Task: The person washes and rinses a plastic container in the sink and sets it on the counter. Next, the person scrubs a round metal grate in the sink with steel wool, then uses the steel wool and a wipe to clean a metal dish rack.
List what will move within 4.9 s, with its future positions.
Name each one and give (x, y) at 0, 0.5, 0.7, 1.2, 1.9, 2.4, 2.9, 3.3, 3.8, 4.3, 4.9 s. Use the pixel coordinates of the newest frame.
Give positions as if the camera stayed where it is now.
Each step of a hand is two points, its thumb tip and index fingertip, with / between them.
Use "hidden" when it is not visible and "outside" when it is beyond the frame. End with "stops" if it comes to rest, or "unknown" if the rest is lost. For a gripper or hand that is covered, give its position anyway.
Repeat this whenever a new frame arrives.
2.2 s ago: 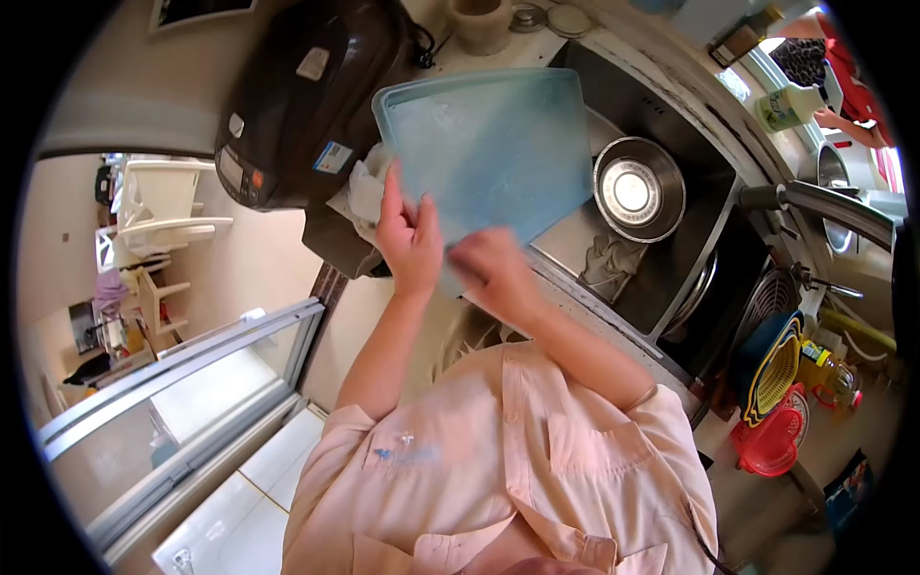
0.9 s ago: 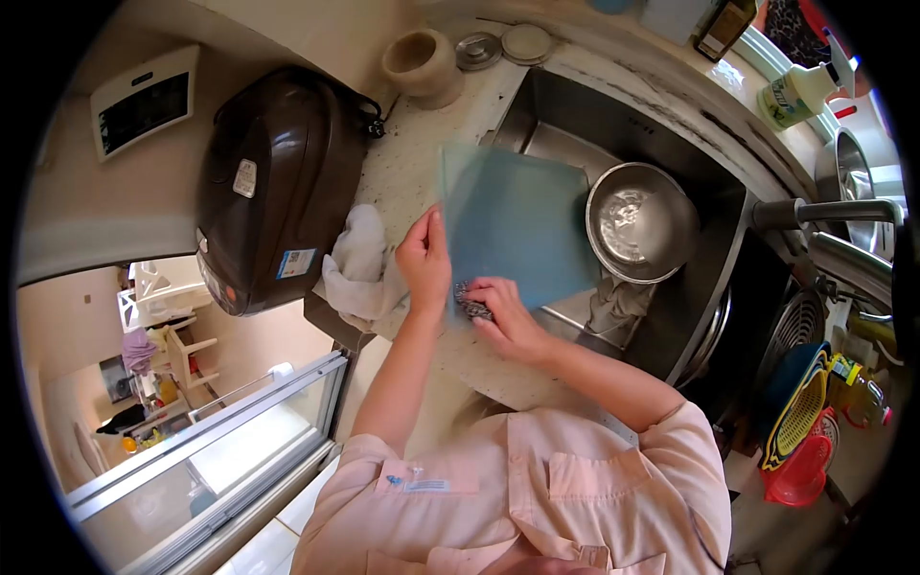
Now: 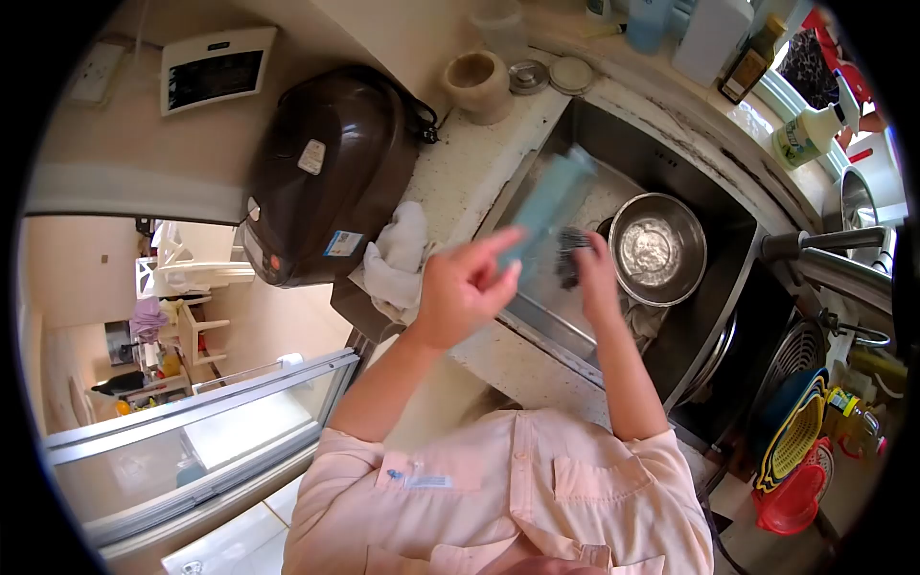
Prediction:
translucent blue plastic tray: (542, 208) (548, 309) (547, 283) (549, 256) (608, 274) (615, 269) (631, 270) (615, 270) (619, 266) (626, 259) (693, 247)
steel wool scrubber: (572, 256) (640, 289) (645, 303) (808, 284) hidden hidden hidden hidden hidden hidden hidden
metal sink faucet with lever: (827, 247) (827, 247) (827, 247) (827, 247) (837, 251) (840, 254) (845, 251) (847, 249) (845, 251) (850, 270) (850, 270)
left hand: (511, 276)/(518, 230) (495, 385)/(524, 398) (487, 331)/(506, 319) (455, 280)/(459, 270) (541, 274)/(543, 265) (530, 277)/(533, 269) (542, 274)/(543, 267) (535, 274)/(538, 267) (539, 271)/(541, 264) (539, 250)/(544, 246) (595, 216)/(586, 204)
right hand: (574, 251)/(572, 234) (647, 269)/(628, 268) (650, 261)/(633, 258) (801, 262)/(834, 279) (812, 277)/(810, 272) (811, 278)/(807, 273) (811, 280)/(805, 273) (809, 282)/(804, 281) (807, 278)/(801, 287) (729, 251)/(731, 255) (786, 280)/(782, 284)

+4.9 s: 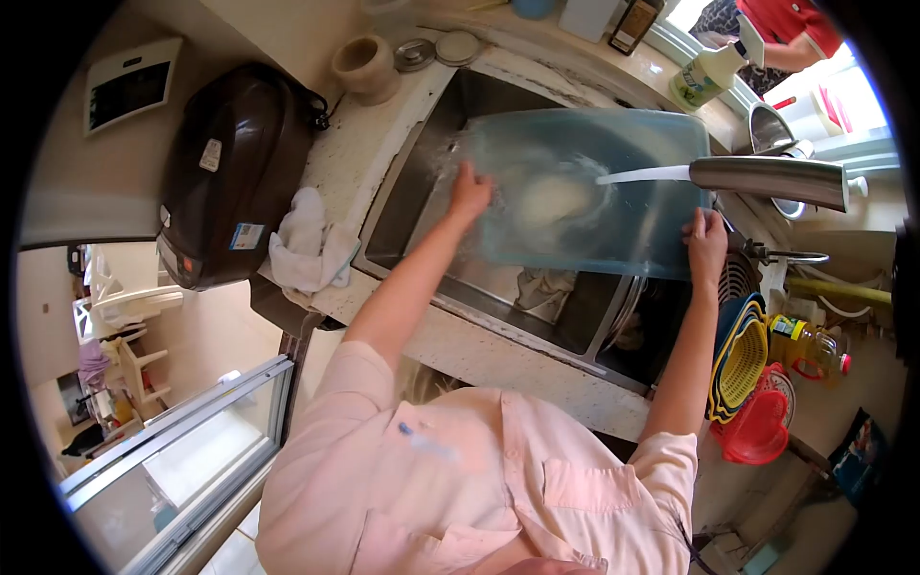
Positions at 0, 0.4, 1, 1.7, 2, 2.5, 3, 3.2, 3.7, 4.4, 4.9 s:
translucent blue plastic tray: (589, 191) (467, 187) (525, 234) (611, 174) (607, 159) (620, 198) (537, 234) (526, 239) (554, 222) (531, 141) (436, 142)
metal sink faucet with lever: (762, 177) (762, 177) (762, 177) (762, 177) (762, 177) (762, 177) (762, 177) (762, 177) (762, 177) (762, 177) (740, 177)
left hand: (487, 177)/(478, 167) (371, 168)/(359, 134) (450, 235)/(494, 223) (616, 171)/(631, 150) (631, 172)/(645, 153) (652, 295)/(672, 286) (495, 162)/(510, 175) (451, 220)/(462, 219) (480, 220)/(488, 220) (456, 188)/(455, 188) (369, 214)/(371, 208)
right hand: (695, 210)/(692, 216) (582, 183)/(581, 199) (619, 216)/(572, 216) (621, 190)/(608, 183) (616, 193)/(600, 186) (603, 244)/(597, 236) (601, 254)/(592, 243) (614, 226)/(609, 213) (630, 226)/(635, 208) (632, 186)/(640, 174) (724, 196)/(731, 196)

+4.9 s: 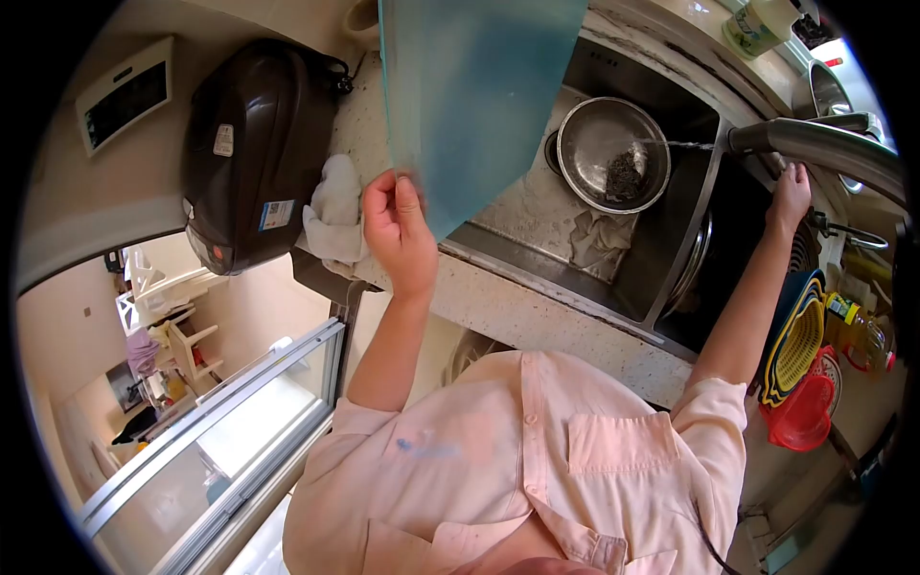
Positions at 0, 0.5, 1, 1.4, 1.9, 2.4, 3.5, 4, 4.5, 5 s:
translucent blue plastic tray: (471, 93) (451, 94) (439, 129) (394, 191) (328, 228) (319, 197) (483, 218) (481, 243) (547, 266) (538, 307)
metal sink faucet with lever: (808, 141) (685, 378) stops
left hand: (402, 181)/(404, 174) (362, 203)/(374, 188) (354, 178)/(335, 131) (287, 201)/(265, 143) (200, 207)/(179, 147) (196, 215)/(175, 150) (300, 212)/(295, 165) (248, 102)/(224, 77) (345, 135)/(352, 94) (367, 153)/(380, 113)
right hand: (788, 158)/(794, 158) (598, 135)/(619, 90) (584, 144)/(614, 103) (575, 199)/(616, 130) (552, 206)/(601, 137) (491, 170)/(524, 129) (643, 304)/(736, 277) (709, 403)/(739, 382) unknown

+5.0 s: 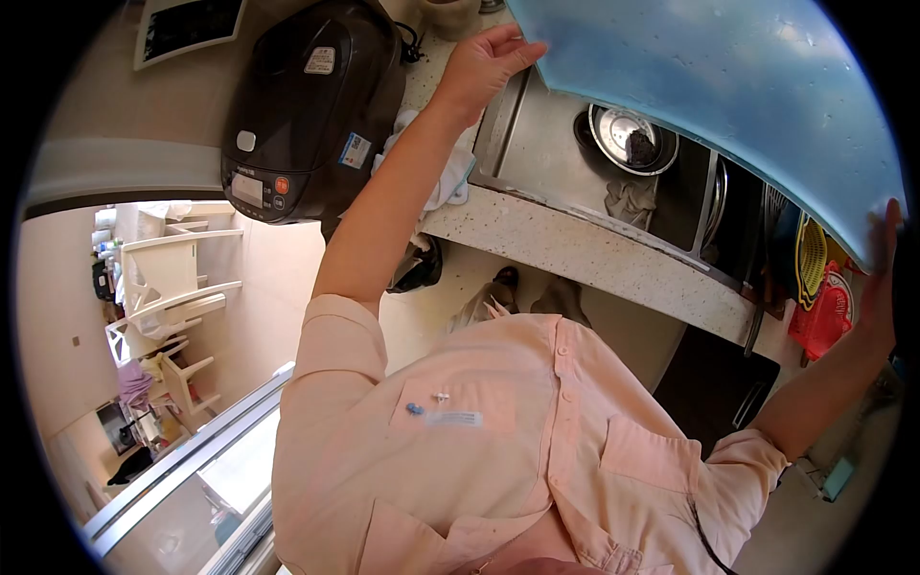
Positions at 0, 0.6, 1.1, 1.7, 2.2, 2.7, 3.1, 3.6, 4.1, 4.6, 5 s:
translucent blue plastic tray: (726, 86) (720, 82) (709, 73) (716, 73) (695, 80) (700, 119) (741, 323) (756, 480) (785, 471) (799, 433) (808, 416)
left hand: (543, 48)/(539, 32) (542, 53)/(532, 37) (548, 75)/(547, 67) (525, 51)/(521, 40) (534, 76)/(526, 59) (524, 92)/(517, 80) (645, 210)/(650, 183) (794, 415)/(796, 405) (809, 403)/(808, 398) (816, 384)/(818, 376) (824, 377)/(825, 368)

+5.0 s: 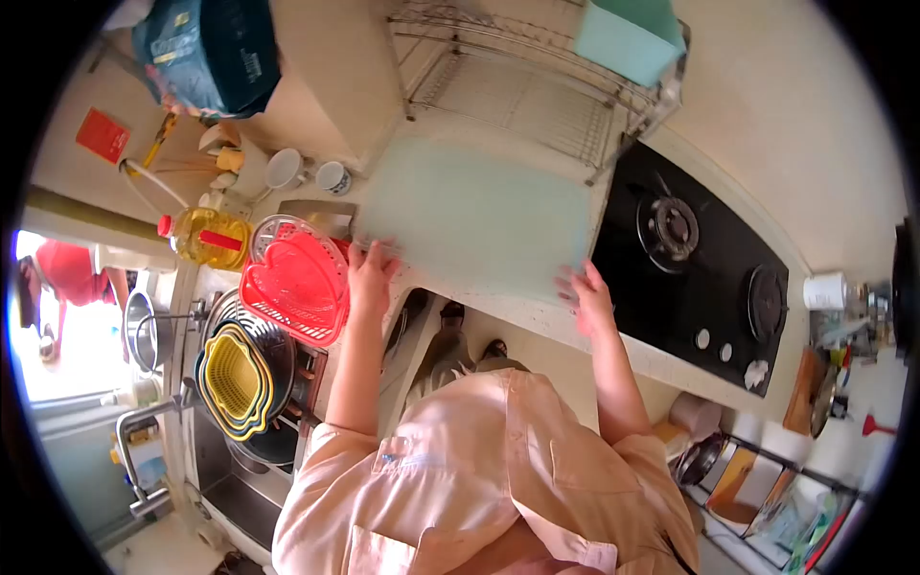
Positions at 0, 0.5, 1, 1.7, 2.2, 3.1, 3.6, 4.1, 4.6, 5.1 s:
translucent blue plastic tray: (474, 218) (479, 196) (490, 186) (481, 185) (490, 167) (508, 116) (517, 112) stops
left hand: (375, 242)/(370, 233) (385, 217)/(380, 210) (393, 204)/(387, 199) (392, 204)/(387, 197) (405, 195)/(394, 200) (490, 127)/(489, 137) (499, 123)/(496, 129) (516, 249)/(523, 230) (336, 369)/(333, 358) (256, 409)/(255, 404)
right hand: (573, 276)/(580, 256) (560, 254)/(571, 236) (560, 242)/(571, 225) (560, 243)/(572, 227) (567, 237)/(578, 223) (545, 254)/(541, 247) (583, 302)/(578, 295) (561, 293)/(567, 282) (504, 311)/(496, 302) (422, 333)/(416, 324)

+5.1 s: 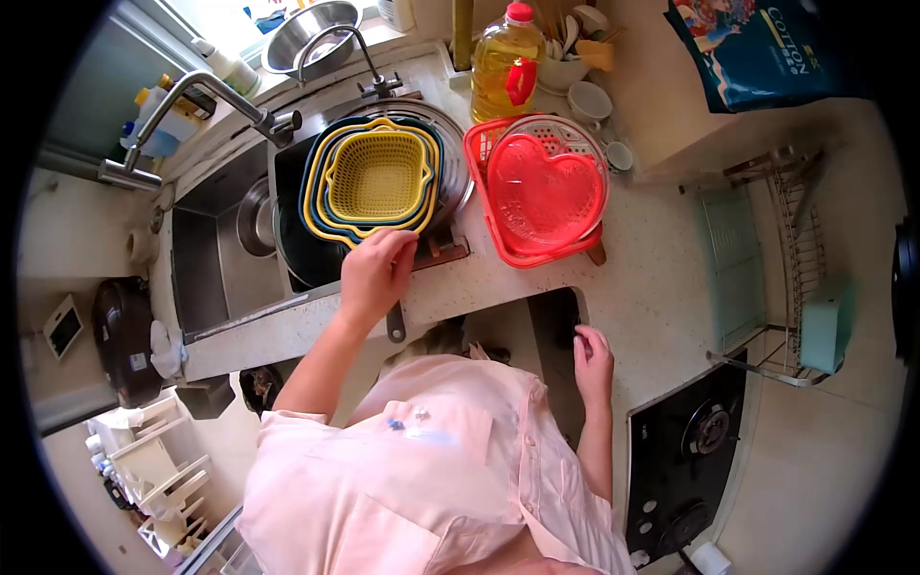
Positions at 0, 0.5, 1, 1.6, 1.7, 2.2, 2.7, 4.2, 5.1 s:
stack of yellow and blue colanders: (372, 178) (373, 179) (376, 183) (183, 333) (181, 343) (179, 357) (182, 359) (383, 163) (331, 172)
round metal steamer grate: (438, 161) (438, 161) (438, 161) (438, 161) (438, 161) (396, 167) (395, 156) (492, 315) (214, 301)
left hand: (412, 245)/(414, 239) (311, 194)/(289, 189) (328, 198)/(324, 203) (176, 369)/(179, 365) (175, 377)/(177, 373) (171, 384)/(175, 385) (172, 386)/(173, 382) (347, 169)/(345, 163) (163, 322)/(168, 314)
right hand: (580, 339)/(581, 328) (554, 268)/(578, 245) (556, 332)/(559, 317) (372, 299)/(368, 288) (322, 293)/(318, 283) (336, 226)/(333, 201) (301, 212)/(305, 200) (467, 478)/(470, 454) (249, 257)/(252, 253)

